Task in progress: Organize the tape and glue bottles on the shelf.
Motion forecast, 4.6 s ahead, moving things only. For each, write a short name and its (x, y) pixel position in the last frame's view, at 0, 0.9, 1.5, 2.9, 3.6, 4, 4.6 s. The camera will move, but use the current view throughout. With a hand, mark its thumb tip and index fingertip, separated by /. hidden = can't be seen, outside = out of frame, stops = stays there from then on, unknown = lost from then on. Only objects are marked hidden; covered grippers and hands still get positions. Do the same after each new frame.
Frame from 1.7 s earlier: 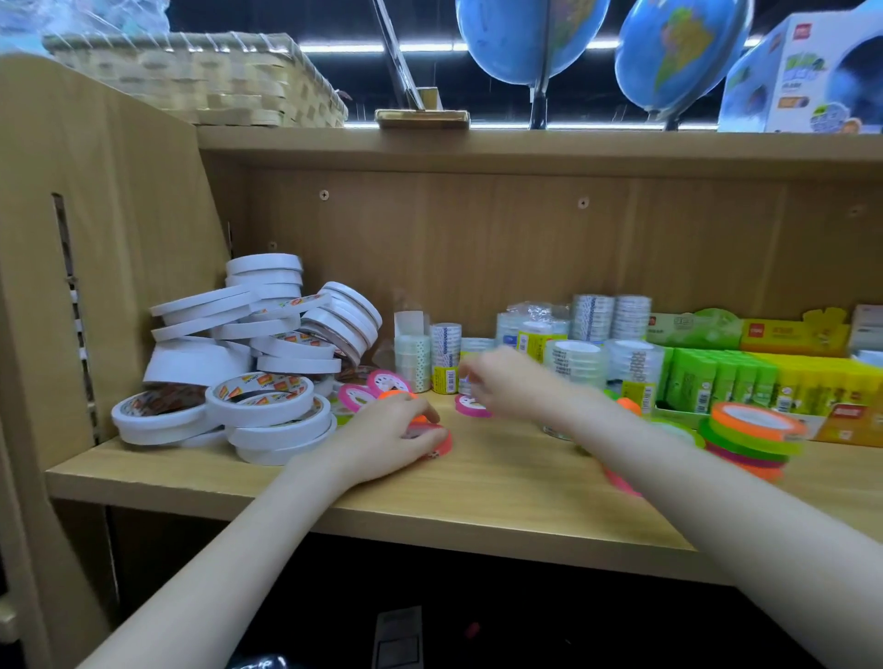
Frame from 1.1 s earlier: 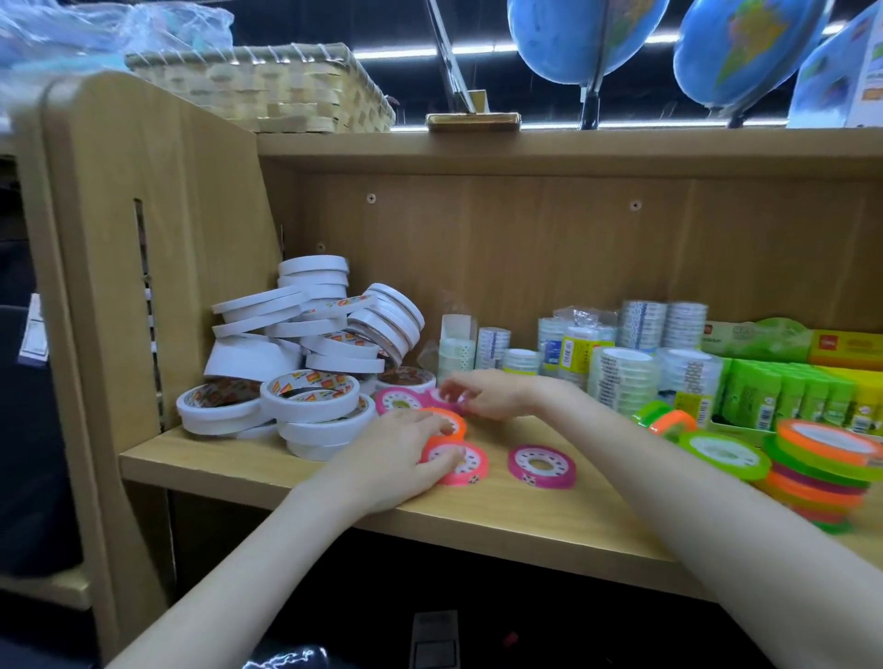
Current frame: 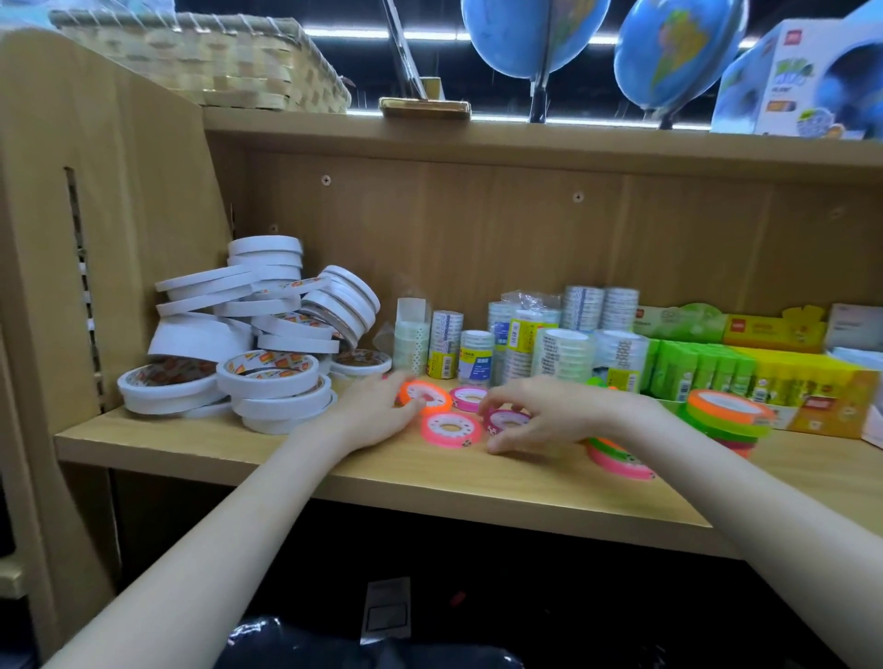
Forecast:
magenta tape roll: (508, 421) (458, 372) (466, 390) (540, 418) (540, 418) hidden hidden
magenta-topped small tape stack: hidden (402, 400) (408, 396) (468, 419) (488, 422) (488, 421) (479, 420)
orange tape roll: (425, 397) (440, 406) (459, 402) (557, 439) stops
green and orange tape rolls: (586, 389) (586, 389) (586, 389) (601, 405) (568, 381) (537, 406) (524, 407)
lime green tape roll: hidden hidden hidden hidden (561, 368) (560, 385) (545, 391)
left hand: (426, 394)/(415, 374) (425, 413)/(405, 398) (425, 403)/(400, 384) (506, 440)/(495, 392) (524, 448)/(516, 383) (528, 442)/(530, 370) (521, 430)/(520, 391)
right hand: (481, 437)/(474, 409) (445, 377)/(460, 364) (449, 409)/(467, 389) (572, 421)/(571, 375) (548, 389)/(575, 371) (555, 393)/(560, 374) (566, 386)/(564, 383)

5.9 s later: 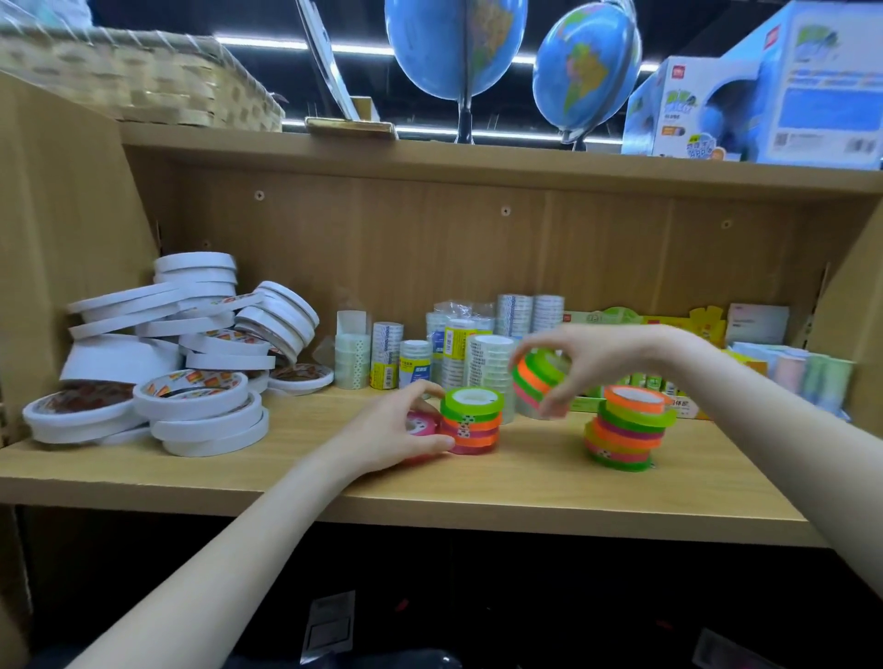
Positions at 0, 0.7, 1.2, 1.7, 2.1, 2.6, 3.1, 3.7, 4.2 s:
magenta-topped small tape stack: (421, 428) (487, 438) stops
green-topped neon tape stack: (542, 382) (561, 379) (529, 367) stops
short clear tape pack with blue and yellow label: (415, 363) (415, 363) (415, 363) (408, 365) (397, 367) (350, 366) (339, 370) (330, 365) (326, 362)
tall clear tape pack with yellow label: (457, 352) (457, 352) (448, 357) (450, 356) (429, 352) (407, 349) stops
left hand: (459, 441)/(453, 393) (490, 403)/(473, 369) (419, 401)/(426, 363) (401, 379)/(421, 340) (407, 350)/(399, 341) (363, 357)/(355, 339) (347, 374)/(345, 339) (343, 368)/(315, 323) (342, 364)/(314, 330)
right hand: (534, 419)/(503, 373) (520, 372)/(509, 339) (449, 336)/(444, 322) (451, 345)/(441, 317) (430, 338)/(421, 313) (410, 348)/(405, 310) (412, 352)/(407, 306) (405, 323)/(392, 291) (358, 352)/(348, 333)

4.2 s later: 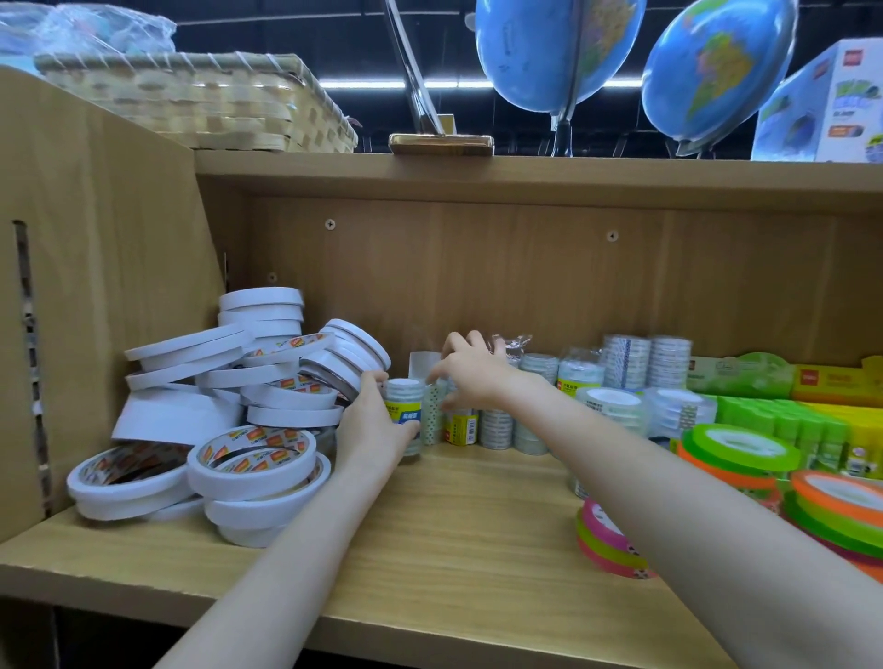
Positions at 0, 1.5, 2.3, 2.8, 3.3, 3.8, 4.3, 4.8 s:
magenta-topped small tape stack: (607, 541) (607, 541) (607, 541) (607, 541) (607, 541) (607, 541) (614, 532) (584, 522)
green-topped neon tape stack: (734, 462) (734, 462) (734, 462) (734, 462) (734, 462) (734, 462) (755, 481) (757, 489)
short clear tape pack with blue and yellow label: (403, 417) (434, 316) (473, 336) stops
left hand: (418, 417)/(387, 374) (438, 324)/(413, 278) (472, 361)/(456, 294) (468, 375)/(454, 319) (471, 363)/(447, 320) (497, 400)/(493, 360) (652, 571)/(649, 510) (633, 521)/(600, 458)
right hand: (436, 402)/(423, 378) (521, 356)/(506, 356) (616, 315)/(572, 317) (650, 331)/(609, 323) (631, 336)/(598, 330) (626, 363)/(595, 353) (715, 502)/(655, 422) (697, 488)/(650, 406)

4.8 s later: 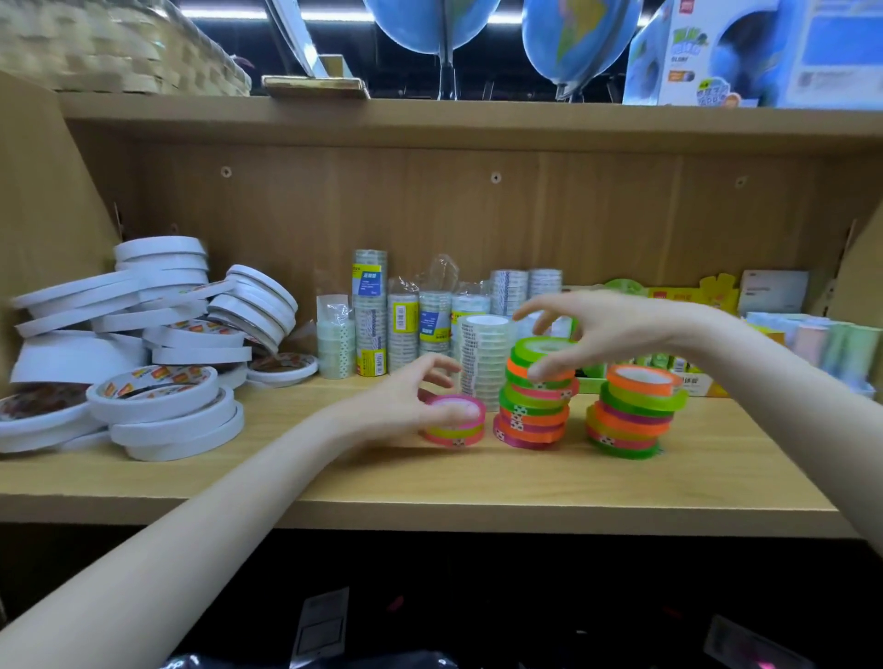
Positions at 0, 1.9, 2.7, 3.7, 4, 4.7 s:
magenta tape roll: (528, 440) (528, 440) hidden (489, 425) (479, 425) (479, 425)
magenta-topped small tape stack: (454, 421) (477, 417) (421, 431) (415, 430) (419, 423) (419, 423)
green-topped neon tape stack: (541, 367) (544, 369) (491, 357) (493, 357) (492, 355) (485, 353)
orange-topped neon tape stack: (633, 410) (623, 411) (547, 389) (545, 388) stops
left hand: (481, 411)/(468, 369) (515, 444)/(488, 368) (498, 423)/(475, 356) (488, 428)/(475, 346) (482, 404)/(475, 339) (500, 376)/(472, 318)
right hand: (522, 379)/(504, 323) (609, 451)/(584, 363) (528, 425)/(551, 323) (535, 410)/(542, 331) (522, 368)/(534, 297) (538, 361)/(528, 327)

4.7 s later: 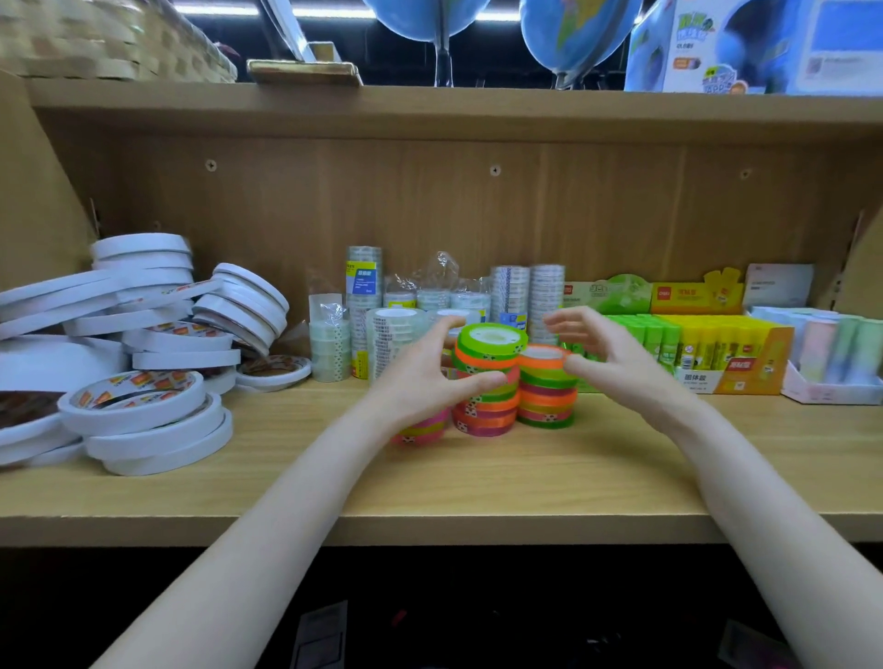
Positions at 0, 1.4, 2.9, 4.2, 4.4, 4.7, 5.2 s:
magenta-topped small tape stack: (421, 429) (421, 429) (558, 370) (547, 349) stops
orange-topped neon tape stack: (546, 388) (542, 388) (544, 408) stops
left hand: (504, 377)/(473, 315) (491, 350)/(467, 313) (427, 338)/(422, 331) (507, 345)/(469, 309) (512, 360)/(469, 311) (511, 372)/(470, 312) (496, 407)/(460, 341)
right hand: (545, 360)/(533, 324) (527, 357)/(527, 324) (544, 405)/(539, 368) (534, 349)/(533, 313) (529, 362)/(533, 310) (525, 374)/(533, 313) (539, 387)/(543, 325)

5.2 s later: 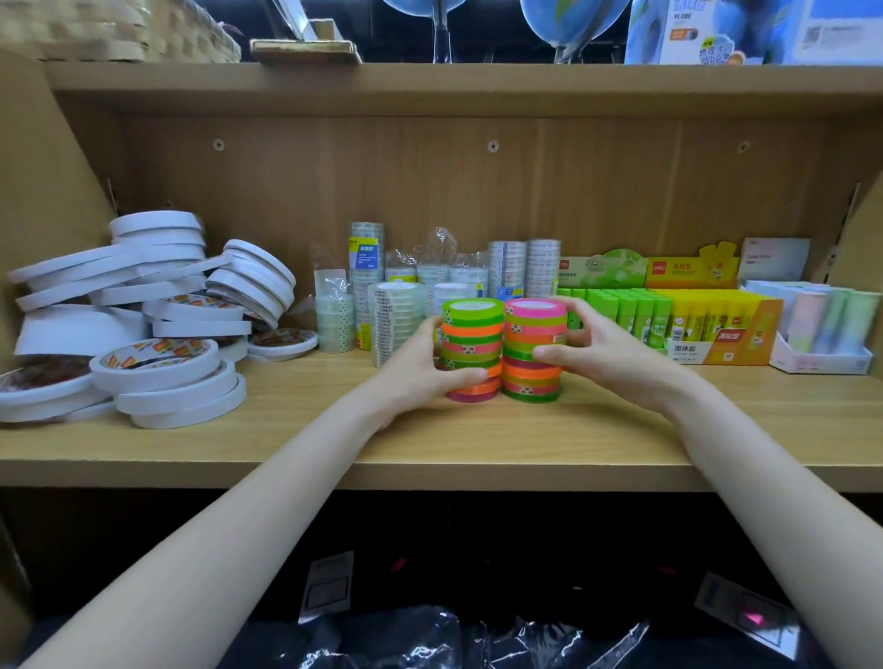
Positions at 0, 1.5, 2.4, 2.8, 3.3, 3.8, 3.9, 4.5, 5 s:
magenta tape roll: (472, 396) (472, 397) (471, 395) (475, 396) (475, 394) (477, 396) (475, 396) (508, 376) (492, 364)
magenta-topped small tape stack: (535, 319) (538, 320) (532, 320) (536, 321) (537, 319) (534, 320) (534, 320) (553, 309) (544, 305)
green-topped neon tape stack: (472, 326) (473, 325) (470, 325) (475, 325) (475, 325) (473, 325) (473, 325) (503, 314) (494, 309)
orange-topped neon tape stack: (533, 370) (535, 370) (533, 369) (535, 370) (536, 368) (532, 367) (532, 367) (551, 352) (542, 344)
left hand: (487, 372)/(456, 312) (496, 390)/(464, 321) (496, 383)/(473, 333) (469, 378)/(483, 341) (475, 375)/(476, 333) (502, 379)/(468, 332) (504, 381)/(469, 330) (514, 355)/(477, 314) (463, 362)/(458, 311)
right hand: (527, 353)/(534, 297) (520, 378)/(534, 303) (514, 379)/(535, 303) (519, 364)/(536, 300) (513, 361)/(539, 297) (520, 346)/(530, 299) (525, 348)/(552, 286) (543, 368)/(563, 282) (529, 339)/(568, 290)

